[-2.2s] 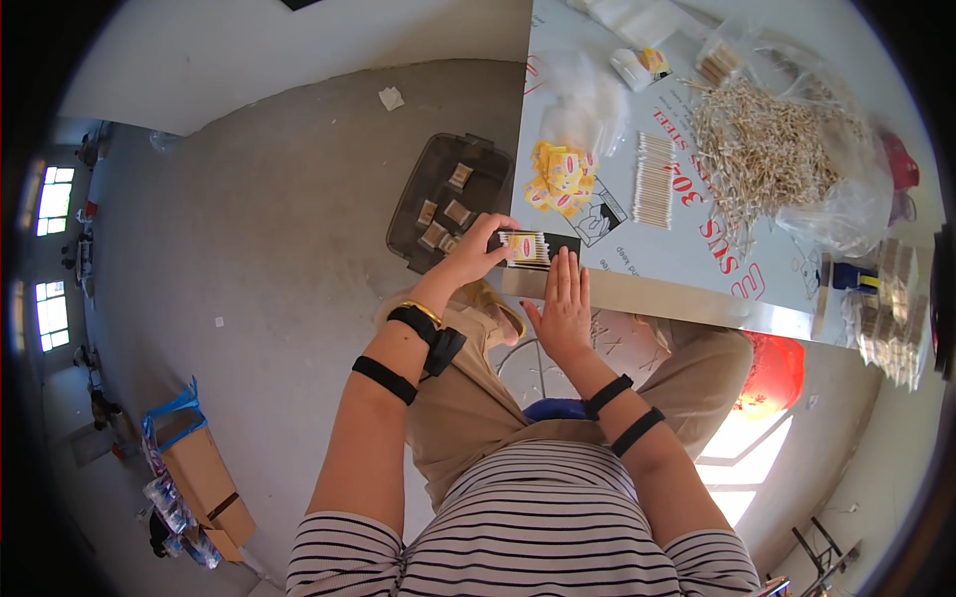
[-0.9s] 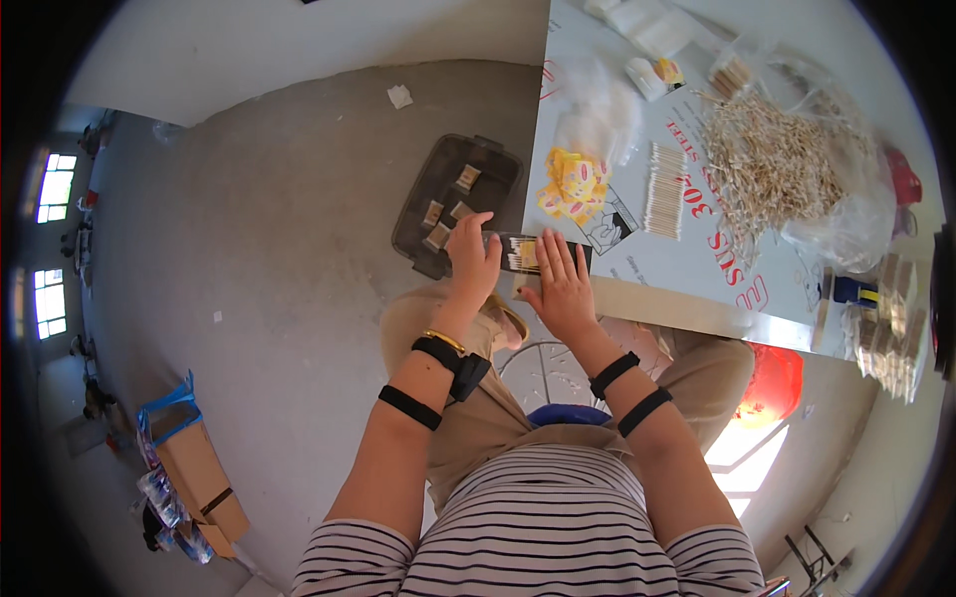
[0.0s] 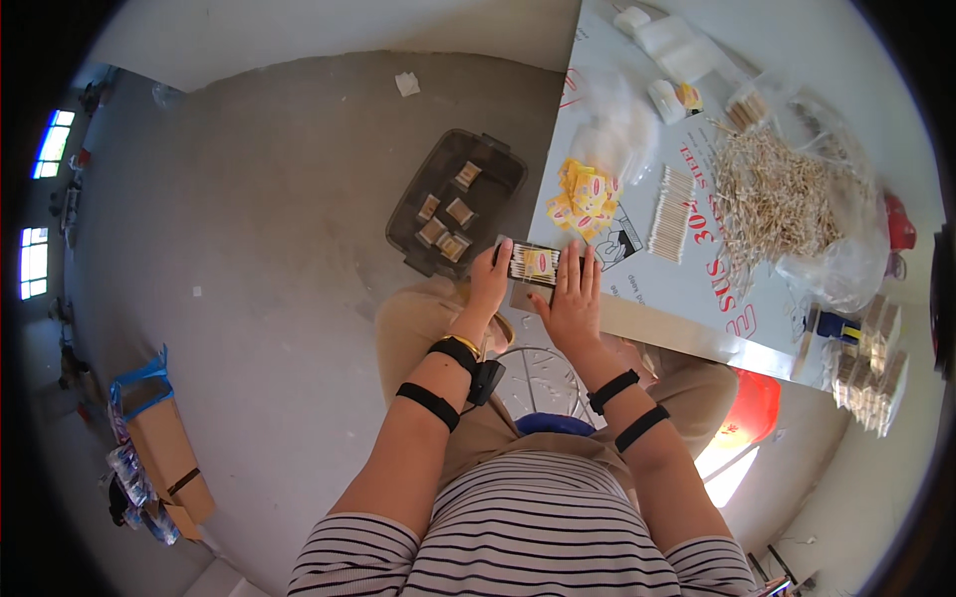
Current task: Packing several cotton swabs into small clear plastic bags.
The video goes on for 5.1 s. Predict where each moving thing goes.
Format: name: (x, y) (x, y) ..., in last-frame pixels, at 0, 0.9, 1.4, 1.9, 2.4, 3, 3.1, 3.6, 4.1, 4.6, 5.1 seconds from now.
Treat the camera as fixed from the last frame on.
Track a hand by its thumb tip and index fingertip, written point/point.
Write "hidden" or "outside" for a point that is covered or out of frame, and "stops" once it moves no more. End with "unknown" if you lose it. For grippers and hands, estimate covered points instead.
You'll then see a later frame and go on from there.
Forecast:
left hand: (507, 239)/(509, 261) (531, 252)/(523, 254) (530, 254)/(523, 252) (530, 254)/(526, 252) (525, 253)/(521, 251) (506, 238)/(511, 256) (512, 240)/(515, 252) (519, 247)/(519, 247) stops
right hand: (532, 294)/(568, 248) (523, 305)/(545, 255) (530, 299)/(552, 251) (538, 307)/(553, 263) (538, 295)/(558, 250) (530, 297)/(567, 251) (538, 293)/(571, 252) (557, 269)/(561, 264) stops

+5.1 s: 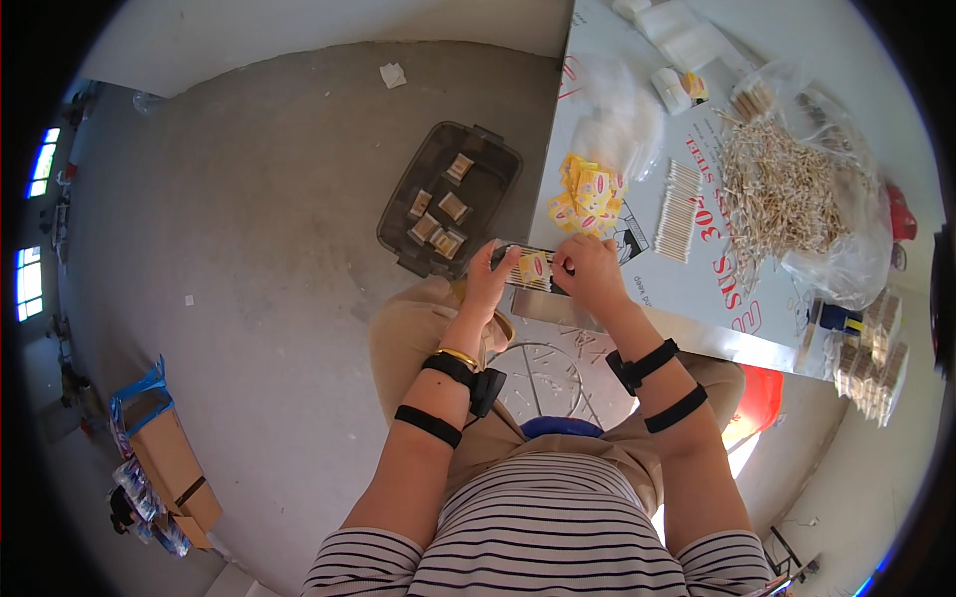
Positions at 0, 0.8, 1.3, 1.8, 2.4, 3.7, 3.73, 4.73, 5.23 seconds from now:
left hand: (518, 247)/(516, 253) (500, 237)/(498, 262) (498, 238)/(499, 260) (497, 237)/(501, 257) (516, 266)/(488, 243) (523, 266)/(496, 242) (523, 266)/(496, 242) (483, 226)/(497, 243) (490, 232)/(492, 252)
right hand: (559, 266)/(562, 264) (531, 299)/(566, 246) (515, 297)/(560, 246) (523, 296)/(562, 246) (559, 296)/(544, 264) (515, 299)/(559, 250) (514, 299)/(558, 250) (519, 293)/(556, 245) (511, 295)/(551, 247)

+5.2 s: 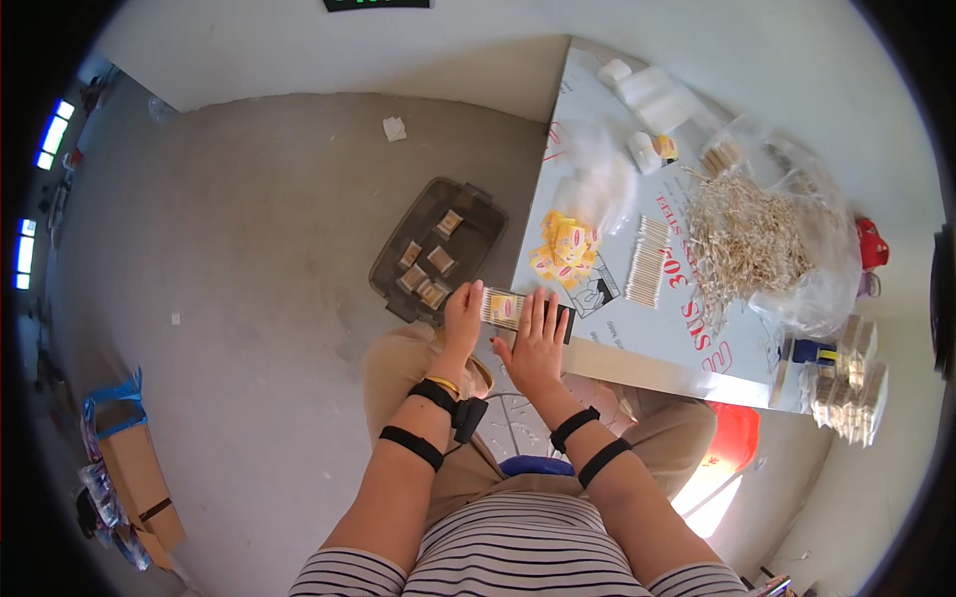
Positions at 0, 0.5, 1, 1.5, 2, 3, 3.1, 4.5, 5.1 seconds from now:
bunch of wooden cotton swabs: (644, 288) (644, 288) (644, 288) (644, 288) (644, 288) (639, 287) (639, 287) (633, 308) (622, 307)
left hand: (476, 281)/(477, 300) (511, 326)/(510, 304) (597, 308)/(603, 285) (597, 312)/(602, 288) unknown
right hand: (493, 339)/(531, 297) (565, 358)/(582, 324) (620, 330)/(634, 301) (623, 317)/(633, 295) (625, 308)/(633, 288) (634, 294)/(640, 279) (635, 293)/(640, 279) (618, 334)/(651, 298) (601, 328)/(635, 292)

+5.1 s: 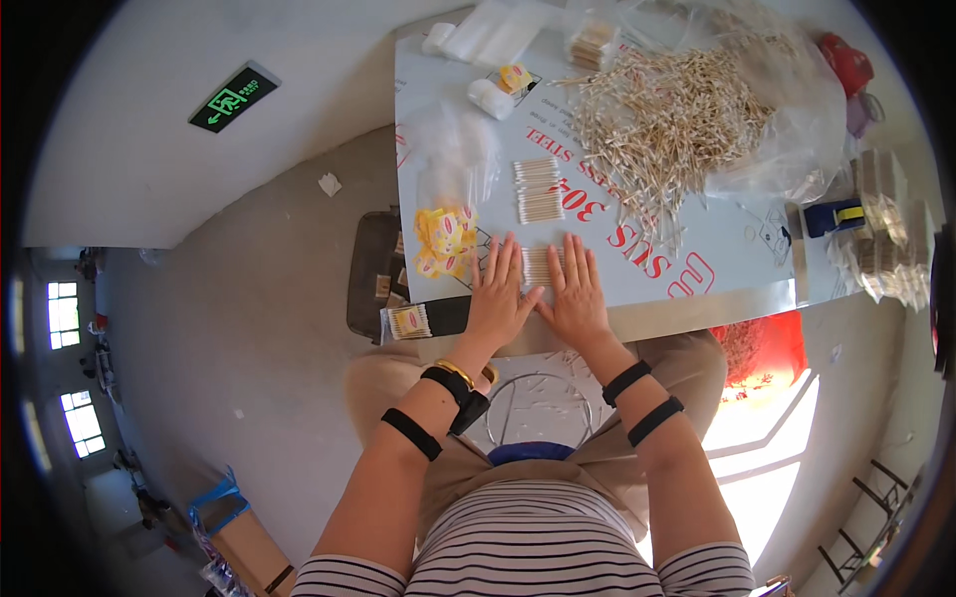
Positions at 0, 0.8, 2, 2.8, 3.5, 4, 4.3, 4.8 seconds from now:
small clear plastic bag: (403, 322) (403, 322) (420, 315) stops
bunch of cotton swabs with yellow label: (408, 321) (408, 321) (421, 314) stops
bunch of wooden cotton swabs: (535, 267) (538, 267) hidden (449, 313) (439, 315) (431, 316) (437, 315) (439, 312)
left hand: (546, 292)/(515, 244) (445, 282)/(419, 250) (392, 293)/(415, 304) (399, 296)/(417, 314) (393, 297)/(416, 311) (426, 305)/(405, 273) (405, 292)/(381, 273) (392, 291)/(407, 308)

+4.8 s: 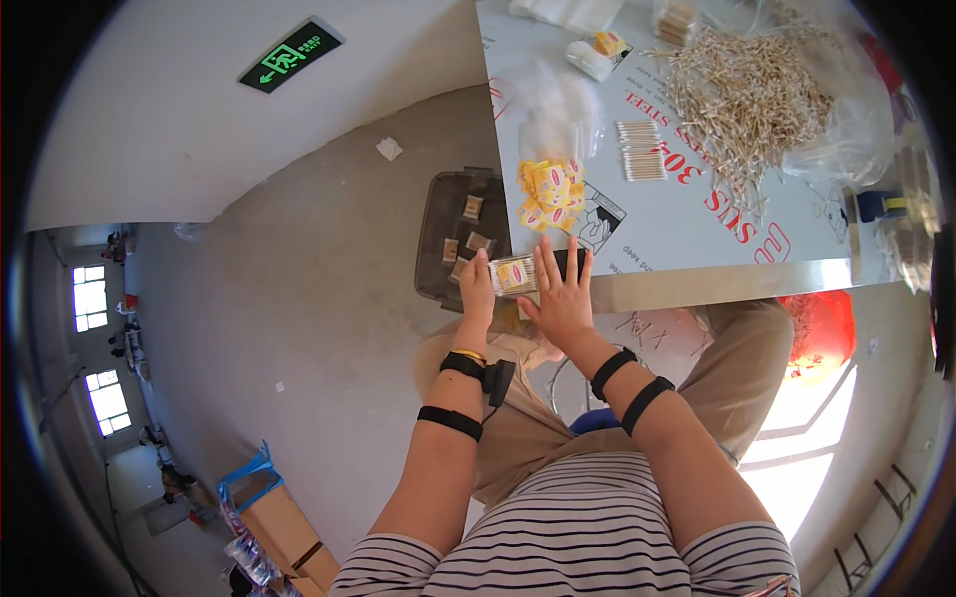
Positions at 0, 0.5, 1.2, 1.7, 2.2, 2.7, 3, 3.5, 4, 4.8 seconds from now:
bunch of wooden cotton swabs: (644, 161) (644, 161) (644, 161) (644, 161) (644, 161) (643, 162) (641, 164) (639, 165) (637, 166) (640, 183)
left hand: (478, 248)/(491, 267) (483, 245)/(496, 266) (504, 251)/(496, 243) (630, 229)/(625, 201) (630, 234)/(626, 204) (631, 234)/(627, 206) (630, 235)/(627, 205) (630, 235)/(626, 206) (631, 235)/(627, 207) (630, 236)/(622, 216)

